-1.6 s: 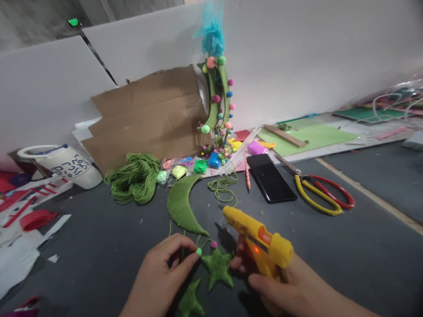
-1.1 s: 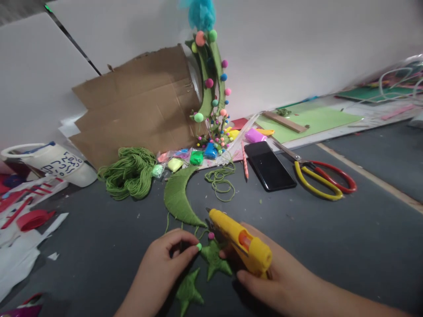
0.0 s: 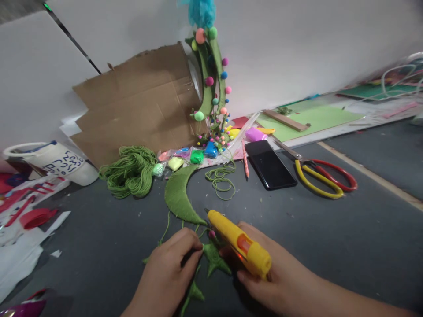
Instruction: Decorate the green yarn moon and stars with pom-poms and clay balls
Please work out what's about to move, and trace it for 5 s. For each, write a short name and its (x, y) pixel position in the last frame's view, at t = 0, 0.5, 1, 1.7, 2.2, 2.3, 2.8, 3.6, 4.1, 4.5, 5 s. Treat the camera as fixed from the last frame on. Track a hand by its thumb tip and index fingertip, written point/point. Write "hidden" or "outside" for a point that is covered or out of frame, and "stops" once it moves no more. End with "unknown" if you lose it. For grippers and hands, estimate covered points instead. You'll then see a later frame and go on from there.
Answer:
yellow hot glue gun: (243, 247) (244, 247) (243, 247) (243, 247) (243, 247) (243, 246) (242, 246) (257, 235) (267, 240) (271, 262) (267, 262)
teal pom-pom: hidden hidden hidden hidden hidden hidden hidden hidden (178, 235) (187, 247) (189, 245)
blue pom-pom: hidden hidden hidden hidden hidden hidden hidden (172, 238) (175, 245) (177, 246) (178, 247)
left hand: (198, 249)/(201, 257) (196, 250)/(203, 253) (199, 250)/(206, 254) (198, 251)/(205, 258) (199, 251)/(204, 258) (198, 251)/(204, 258) (199, 250)/(203, 259) (176, 245)/(180, 227) (180, 233)/(191, 225) (187, 244)/(192, 238) (189, 245)/(190, 242)
right hand: (248, 274)/(224, 241) (248, 274)/(224, 235) (248, 275)/(226, 240) (248, 274)/(225, 247) (248, 272)/(223, 237) (247, 273)/(223, 240) (247, 273)/(223, 243) (245, 270)/(234, 239) (259, 280)/(241, 257) (256, 299)/(248, 291) (255, 295)/(230, 258)

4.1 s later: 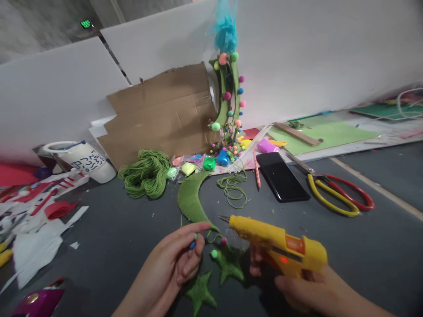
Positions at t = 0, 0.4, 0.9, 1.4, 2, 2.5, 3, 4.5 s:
yellow hot glue gun: (283, 249) (288, 270) (285, 270) (284, 271) (285, 271) (284, 271) (282, 270) (273, 221)
teal pom-pom: (195, 236) (205, 248) (207, 246) (209, 249) (208, 250) (208, 250) (208, 249) (244, 247)
left hand: (197, 234)/(207, 228) (206, 244)/(209, 240) (207, 246)/(207, 244) (209, 249)/(208, 247) (210, 250)/(208, 250) (210, 253)/(206, 251) (210, 250)/(206, 249) (243, 252)/(245, 251)
right hand: (275, 287)/(257, 263) (275, 303)/(264, 297) (274, 299)/(246, 263) (269, 295)/(247, 272) (268, 295)/(240, 264) (268, 296)/(240, 267) (269, 296)/(243, 267) (265, 244)/(263, 229)

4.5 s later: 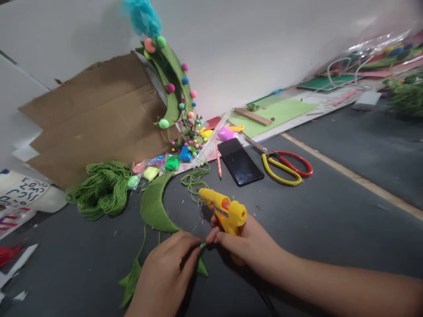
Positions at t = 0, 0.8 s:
left hand: (201, 251)/(205, 248) (203, 252)/(201, 258)

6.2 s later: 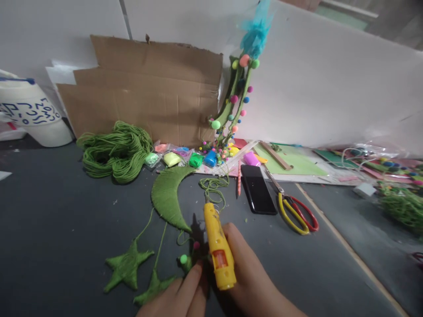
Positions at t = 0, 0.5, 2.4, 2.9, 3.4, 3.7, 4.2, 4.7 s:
yellow hot glue gun: (219, 247) (261, 236) hidden hidden hidden (251, 246) (247, 237) (246, 237)
blue pom-pom: hidden hidden (188, 254) (187, 254) (187, 250) (199, 269) (208, 267) (213, 270)
right hand: (212, 262)/(219, 258) (235, 251)/(238, 233) unknown

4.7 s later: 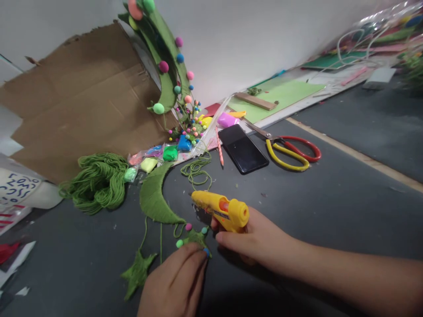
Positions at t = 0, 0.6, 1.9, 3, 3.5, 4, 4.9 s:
yellow hot glue gun: (223, 211) (221, 213) (219, 216) (222, 220) stops
right hand: (221, 240)/(216, 227) (220, 243)/(213, 229) (217, 244)/(213, 233) (224, 246)/(208, 227) (224, 246)/(214, 236) stops

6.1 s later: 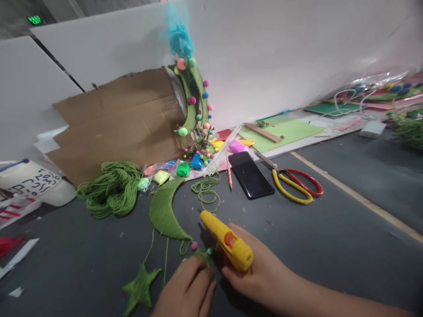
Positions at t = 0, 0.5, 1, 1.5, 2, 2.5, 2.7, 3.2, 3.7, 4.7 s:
yellow hot glue gun: (227, 241) (227, 242) (227, 242) (227, 241) (226, 242) (227, 242) (226, 242) (226, 241) (226, 238) (238, 265)
right hand: (231, 271)/(223, 256) (230, 270)/(217, 248) (229, 270)/(219, 251) (229, 270)/(220, 252) (231, 271)/(228, 260) (230, 270)/(227, 259) (230, 269)/(225, 259) (230, 270)/(224, 259) (229, 268)/(218, 248) (263, 287)/(244, 272)

